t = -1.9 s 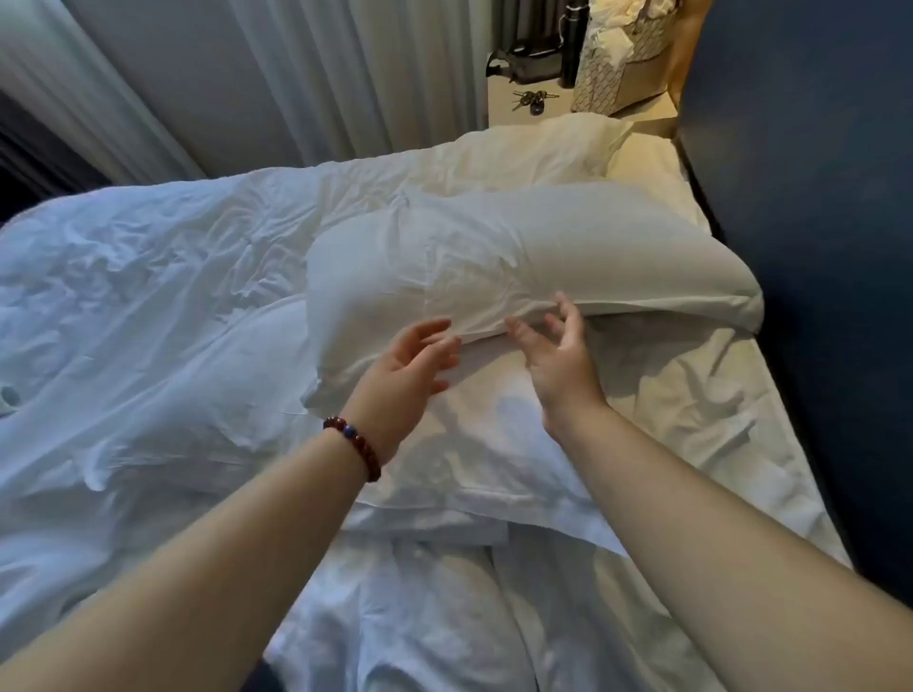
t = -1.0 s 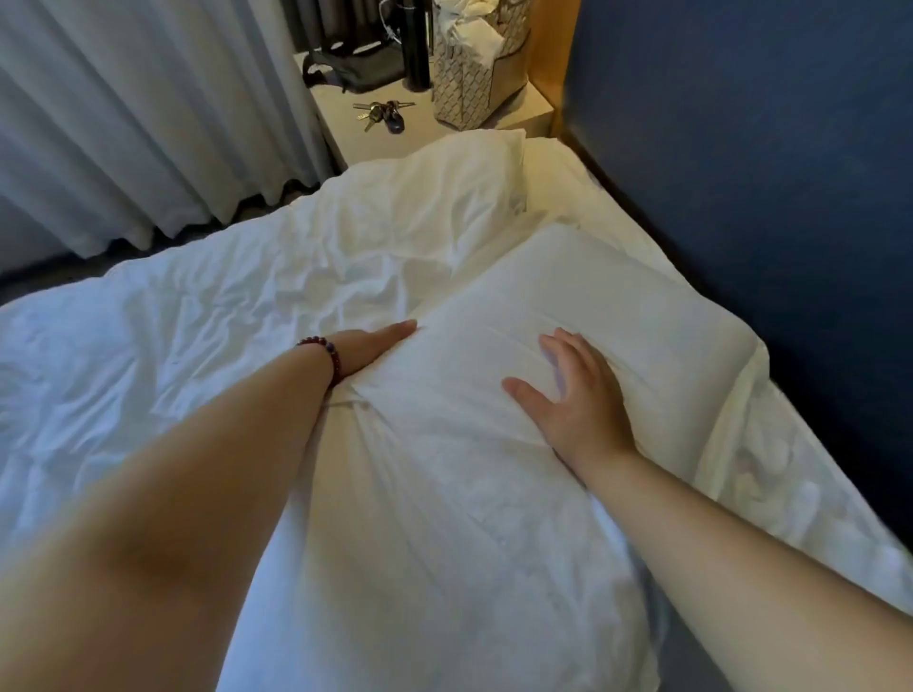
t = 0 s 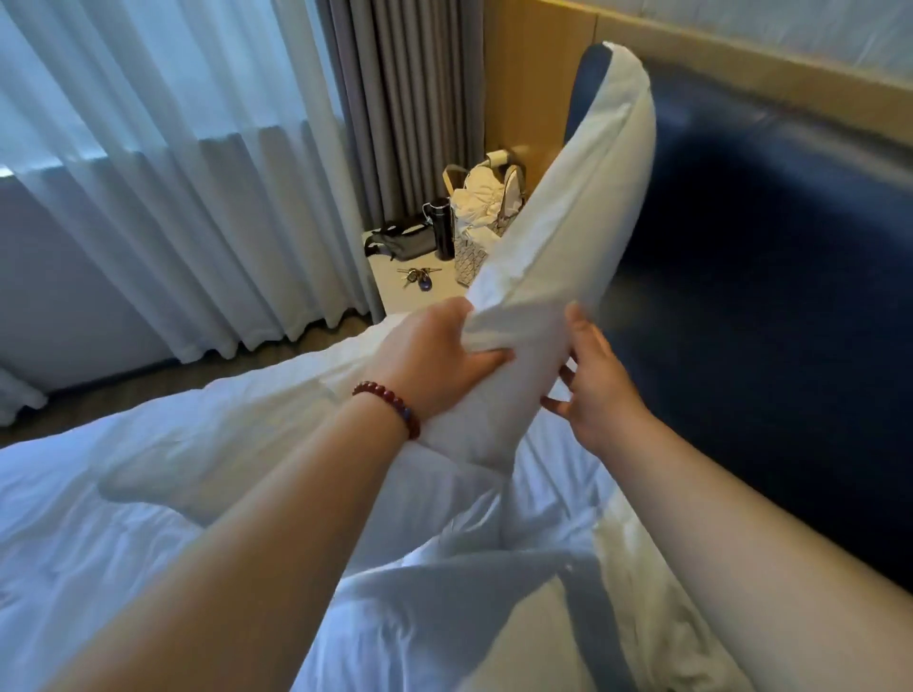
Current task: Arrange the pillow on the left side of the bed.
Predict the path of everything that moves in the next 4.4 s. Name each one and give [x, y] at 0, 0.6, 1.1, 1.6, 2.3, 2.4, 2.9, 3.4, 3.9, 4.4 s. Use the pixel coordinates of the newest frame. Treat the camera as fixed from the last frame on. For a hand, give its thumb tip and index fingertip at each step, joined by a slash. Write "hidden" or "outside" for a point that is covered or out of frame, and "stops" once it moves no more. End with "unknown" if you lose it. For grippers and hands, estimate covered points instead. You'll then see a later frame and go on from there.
smooth white pillow: [478, 385] [541, 426] [546, 448] [543, 445] [567, 345] [574, 364] [573, 378] [567, 387] [560, 381] [566, 388]
left hand: [514, 348]/[476, 334] [600, 467]/[563, 423] [474, 481]/[415, 494] [420, 524]/[368, 585] [475, 424]/[414, 431] [475, 436]/[416, 440] [512, 377]/[528, 397] [509, 396]/[522, 398] [522, 421]/[502, 393] [530, 425]/[505, 394]
right hand: [567, 304]/[558, 311] [602, 393]/[633, 422] [603, 431]/[635, 439] [594, 435]/[605, 437] [631, 375]/[636, 388] [633, 404]/[637, 424] [608, 459]/[610, 463] [560, 411]/[569, 386] [531, 390]/[549, 368] [532, 388]/[543, 365]

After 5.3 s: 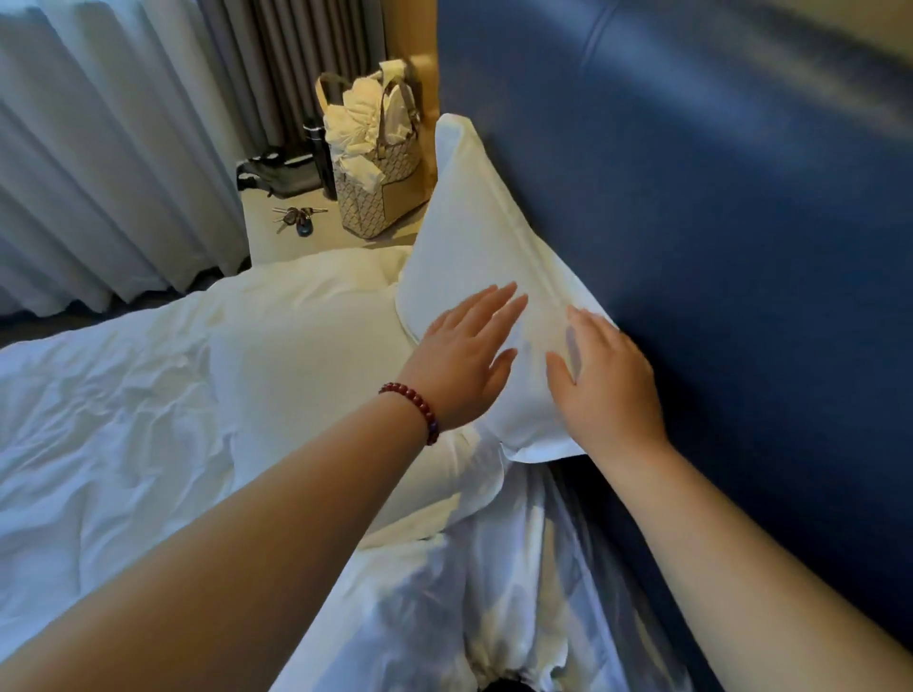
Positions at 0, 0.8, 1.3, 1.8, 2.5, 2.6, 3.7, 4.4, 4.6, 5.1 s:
smooth white pillow: [421, 371] [457, 361] [452, 376] [445, 376] [457, 352] [453, 351] [442, 343] [427, 354] [422, 359] [409, 375]
left hand: [517, 347]/[522, 291] [543, 327]/[535, 299] [526, 322]/[514, 294] [512, 320]/[500, 292] [501, 285]/[508, 255] [485, 270]/[492, 238] [459, 171]/[457, 154] [325, 371]/[307, 340] [324, 373]/[307, 344] [325, 383]/[309, 355]
right hand: [552, 353]/[571, 308] [602, 370]/[593, 363] [536, 373]/[597, 321] [598, 397]/[586, 399] [521, 238]/[513, 260] [506, 235]/[515, 255] [494, 287]/[535, 248] [353, 354]/[355, 324] [352, 361]/[352, 335] [351, 371]/[354, 346]

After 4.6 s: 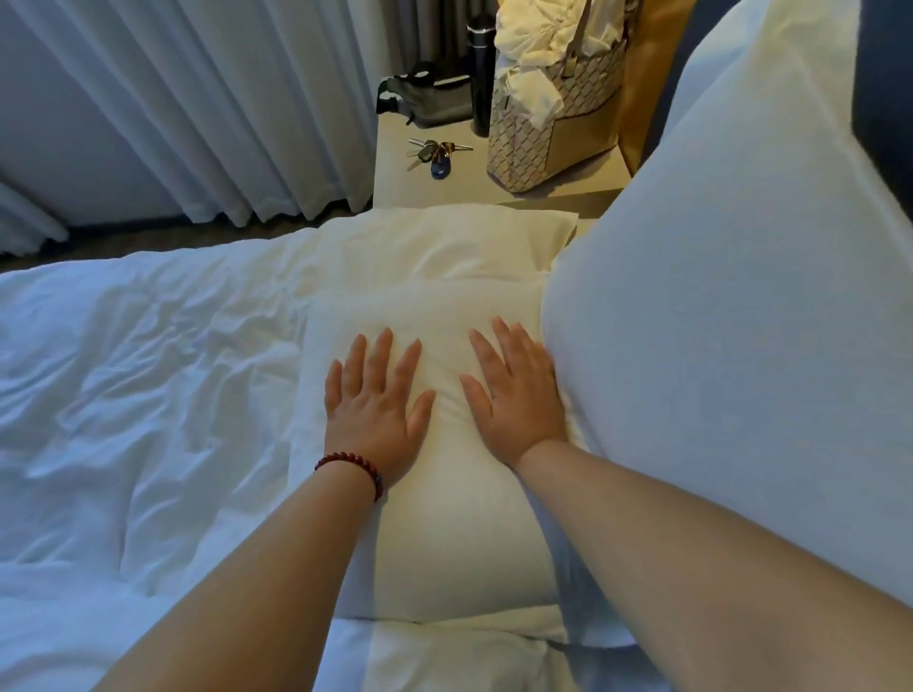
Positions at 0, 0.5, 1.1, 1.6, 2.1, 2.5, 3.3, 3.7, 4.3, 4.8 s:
smooth white pillow: [571, 399] [526, 414] [476, 379] [501, 385] [559, 363] [564, 369] [532, 373] [467, 424] [385, 452] [441, 539]
left hand: [426, 388]/[412, 338] [424, 396]/[412, 349] [392, 399]/[393, 347] [392, 391]/[392, 343] [445, 320]/[428, 283] [444, 323]/[428, 287] [267, 335]/[270, 342] [270, 483]/[271, 498] [244, 548]/[251, 560] [250, 604]/[262, 613]
right hand: [468, 377]/[474, 335] [462, 382]/[472, 346] [440, 380]/[459, 337] [454, 319]/[463, 290] [460, 281]/[484, 288] [446, 264]/[455, 273] [338, 351]/[352, 303] [327, 459]/[341, 395] [317, 578]/[362, 508] [280, 689]/[347, 600]

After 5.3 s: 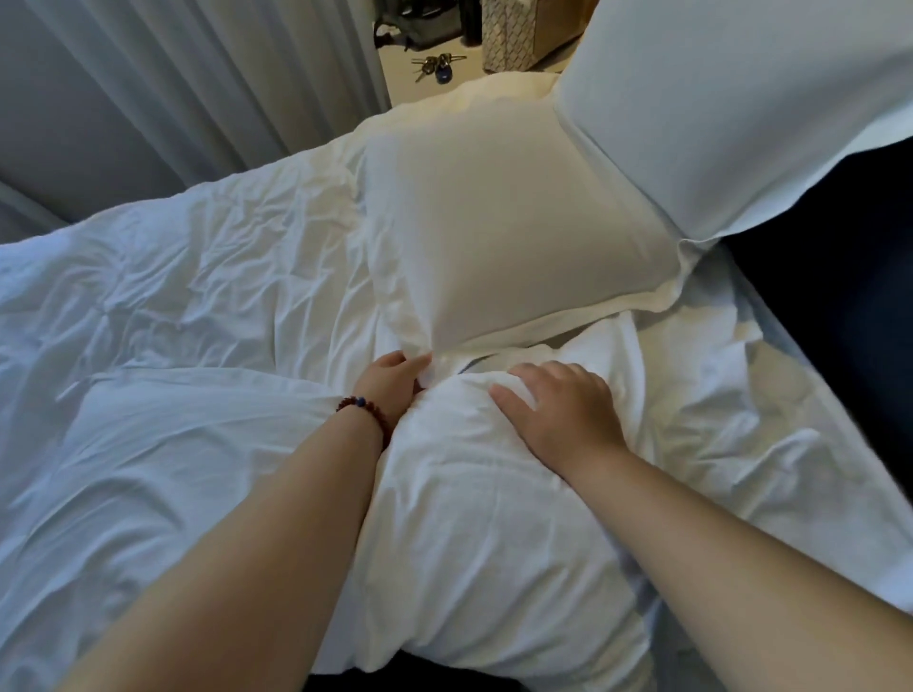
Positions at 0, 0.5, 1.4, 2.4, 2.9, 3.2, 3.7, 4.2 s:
wrinkled white pillow: [385, 507] [358, 410] [358, 410] [358, 410] [358, 410] outside outside outside
left hand: [433, 359]/[438, 365] [421, 346]/[415, 372] [542, 310]/[533, 259] [583, 333]/[567, 296] [575, 564]/[536, 474] outside/[518, 596] outside/[445, 644] [295, 652]/[297, 519]
right hand: [498, 384]/[514, 375] [508, 310]/[538, 320] [641, 270]/[676, 282] [711, 274]/[700, 281] [593, 534]/[623, 467] [605, 639]/[662, 575] [554, 657]/[635, 619] outside

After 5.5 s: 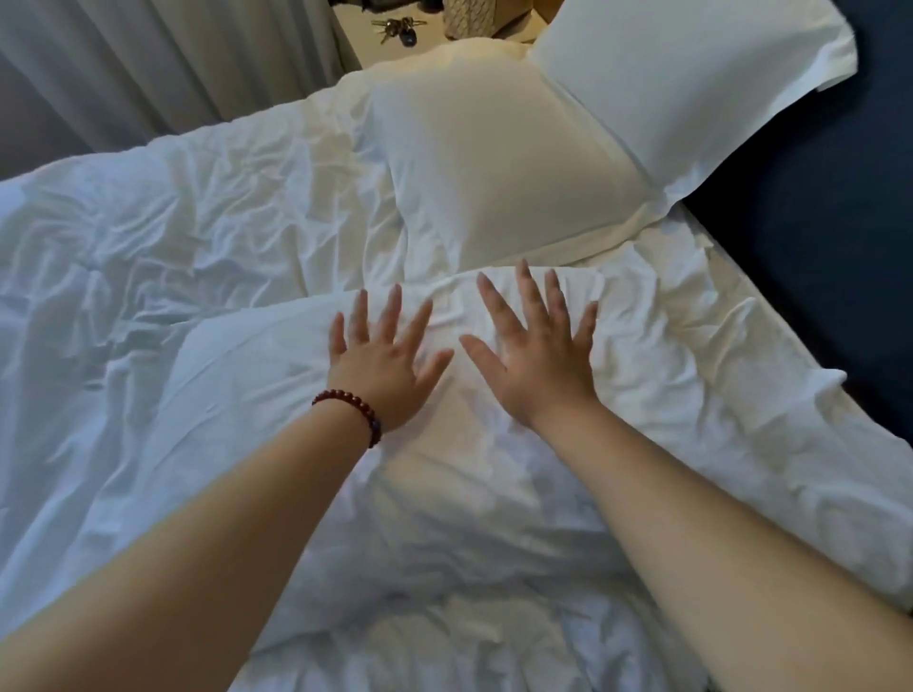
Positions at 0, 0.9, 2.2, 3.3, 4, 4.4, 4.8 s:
wrinkled white pillow: [435, 449] [430, 447] [432, 446] outside [865, 337] [830, 362] [828, 350]
left hand: [445, 351]/[425, 299] [421, 416]/[408, 349] [475, 310]/[423, 281] outside [819, 256]/[820, 233] [697, 330]/[695, 313] [695, 309]/[686, 296]
right hand: [471, 337]/[490, 275] [482, 447]/[527, 407] [535, 479]/[592, 484] outside outside [878, 484]/outside [853, 496]/[857, 512]

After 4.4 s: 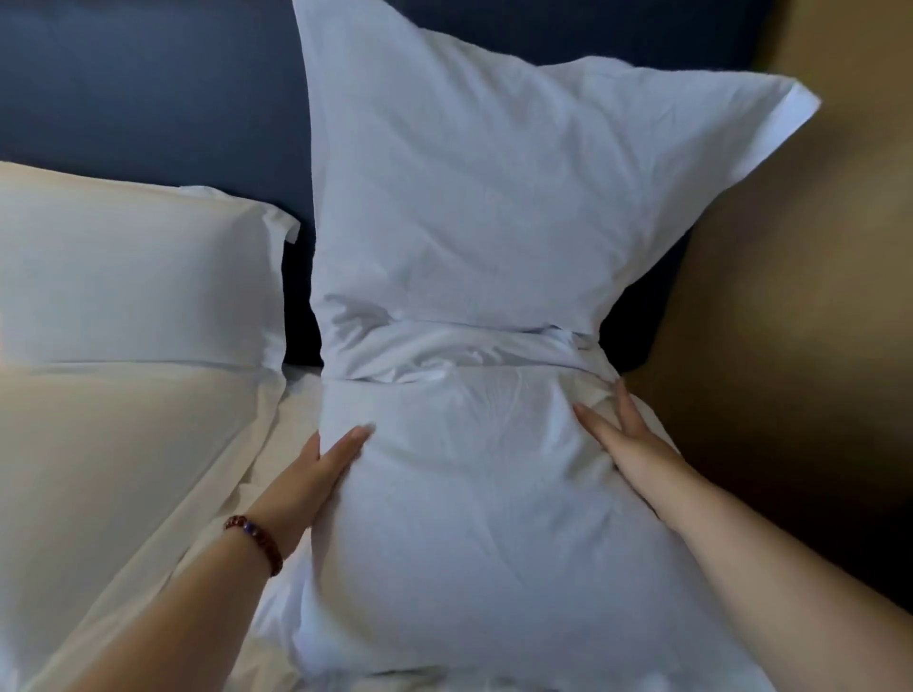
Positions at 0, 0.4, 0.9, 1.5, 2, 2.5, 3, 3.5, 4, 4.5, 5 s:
wrinkled white pillow: [471, 364] [453, 355] [440, 417] [465, 401] [485, 383] [487, 350] [472, 393] [467, 405] [479, 402] stops
left hand: [372, 430]/[365, 421] [342, 415]/[330, 414] [404, 425]/[384, 374] [432, 406]/[427, 384] [544, 340]/[545, 261] [556, 195]/[498, 168] [550, 364]/[557, 301] [590, 436]/[569, 372] [592, 429]/[575, 378] [585, 436]/[574, 386] [581, 439]/[571, 386]
right hand: [576, 401]/[616, 374] [579, 420]/[595, 430] [438, 434]/[464, 370] [431, 408]/[463, 375] [585, 316]/[650, 296] [581, 233]/[630, 206] [529, 383]/[566, 333] [614, 436]/[606, 466] [660, 426]/[629, 454] [634, 404]/[631, 409] [642, 382]/[632, 403]

